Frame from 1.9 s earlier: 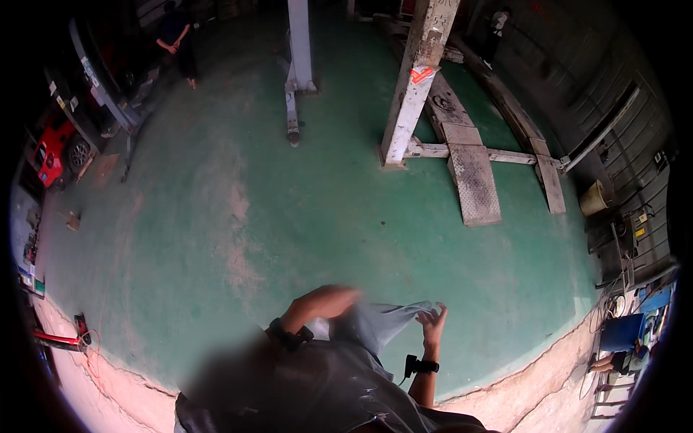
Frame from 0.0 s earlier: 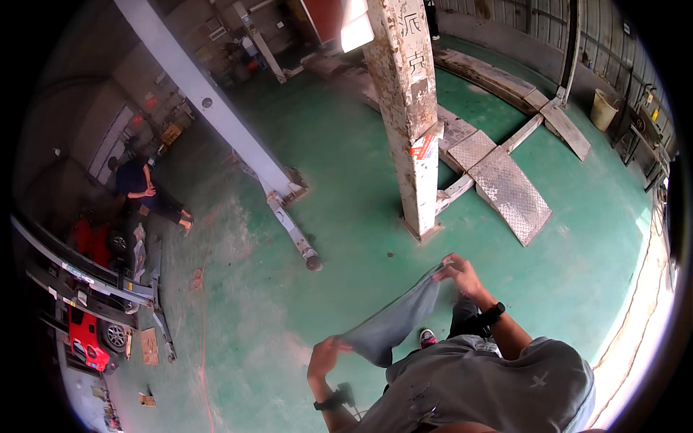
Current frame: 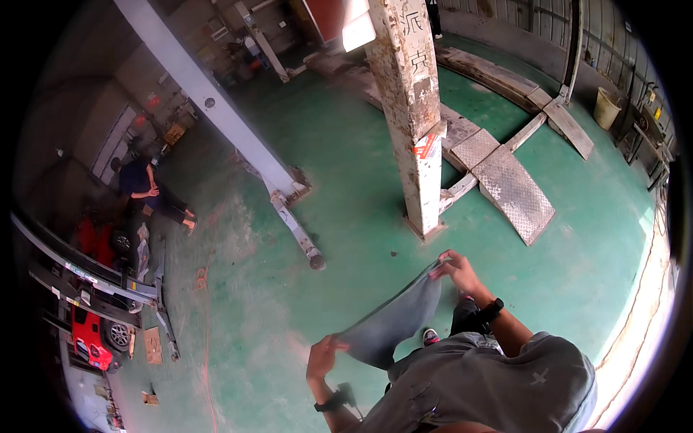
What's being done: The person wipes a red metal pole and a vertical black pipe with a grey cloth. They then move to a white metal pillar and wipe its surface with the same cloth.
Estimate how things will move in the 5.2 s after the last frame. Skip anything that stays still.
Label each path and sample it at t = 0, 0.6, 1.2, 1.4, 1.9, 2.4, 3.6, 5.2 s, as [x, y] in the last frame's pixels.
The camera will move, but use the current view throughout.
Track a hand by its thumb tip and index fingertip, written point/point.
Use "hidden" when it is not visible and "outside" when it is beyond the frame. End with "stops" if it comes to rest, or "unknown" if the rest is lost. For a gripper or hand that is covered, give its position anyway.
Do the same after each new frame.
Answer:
grey cloth: [392, 320] [412, 182] [385, 11] outside outside outside [415, 80] [390, 37]
left hand: [335, 341]/[341, 337] [337, 235]/[341, 226] outside outside unknown
right hand: [443, 263]/[440, 259] [455, 114]/[450, 109] outside outside unknown

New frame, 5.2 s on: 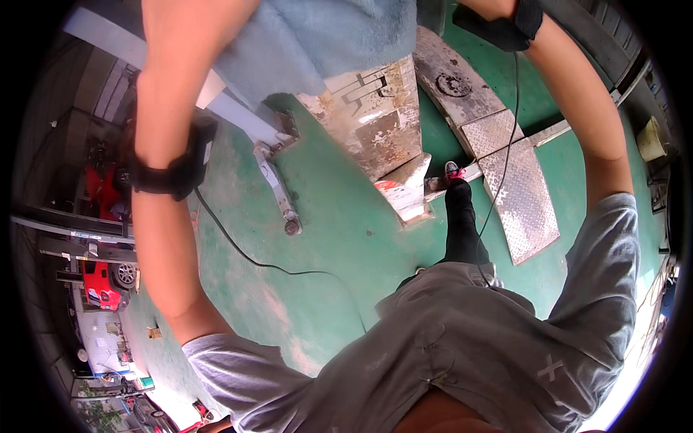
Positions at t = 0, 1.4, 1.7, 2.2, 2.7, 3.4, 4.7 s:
grey cloth: [319, 38] [354, 29] [364, 90] [361, 77] [358, 65] [348, 126] [418, 200]
left hand: outside [290, 28]/outside [318, 65]/[298, 65] unknown
right hand: outside outside [365, 31]/[355, 20] unknown

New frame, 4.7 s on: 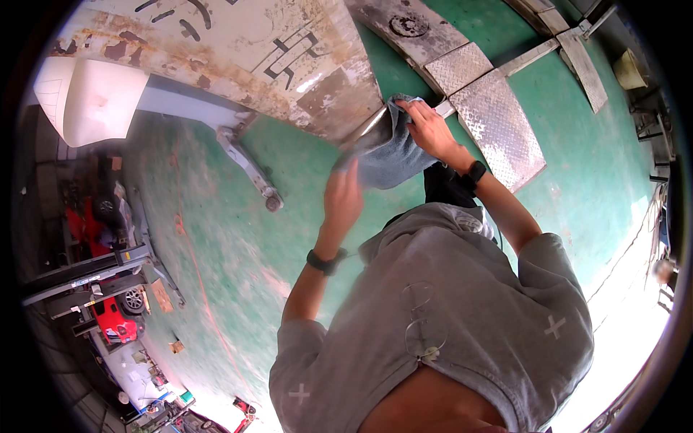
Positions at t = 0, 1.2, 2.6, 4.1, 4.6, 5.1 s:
grey cloth: [390, 154] [380, 145] [202, 20] hidden hidden [404, 158]
left hand: [355, 179]/[354, 159] [370, 166]/[365, 145] [170, 9]/outside [376, 136]/[384, 142] [375, 133]/[386, 141] [383, 139]/[392, 150]
right hand: [412, 124]/[402, 104] [386, 120]/[394, 111] outside [388, 114]/[390, 125] [389, 110]/[394, 124] [396, 116]/[398, 128]

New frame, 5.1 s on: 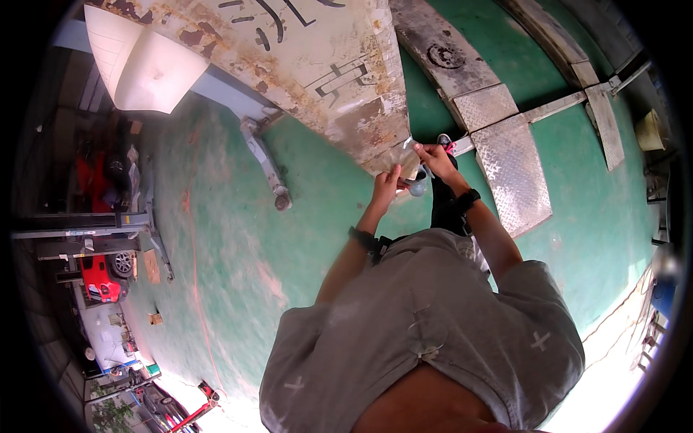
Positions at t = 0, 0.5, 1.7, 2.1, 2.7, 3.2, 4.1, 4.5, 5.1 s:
clear plastic film: [402, 158] [405, 162] [406, 160] [403, 152] [401, 147] [397, 157] [396, 158] [396, 151] [387, 159]
left hand: [399, 164]/[405, 176] [397, 165]/[408, 176] [399, 158]/[414, 158] [397, 153]/[409, 155] [393, 149]/[403, 152] [398, 161]/[408, 174] [397, 163]/[404, 183] [395, 158]/[402, 181] [388, 165]/[400, 182]
right hand: [415, 145]/[414, 156] [422, 142]/[405, 148] [407, 145]/[407, 149] [406, 142]/[404, 145] [399, 136]/[397, 137] [406, 146]/[405, 158] [405, 146]/[413, 166] [401, 142]/[411, 161] [393, 151]/[405, 164]

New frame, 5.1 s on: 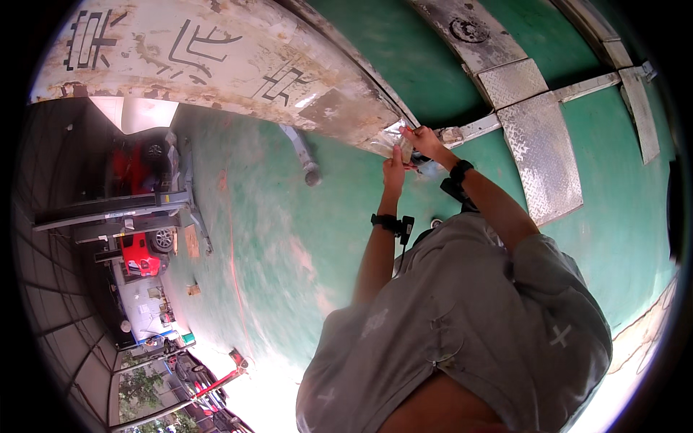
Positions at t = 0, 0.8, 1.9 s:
right hand: [400, 130]/[415, 143] [390, 127]/[401, 141] [405, 131]/[415, 144]

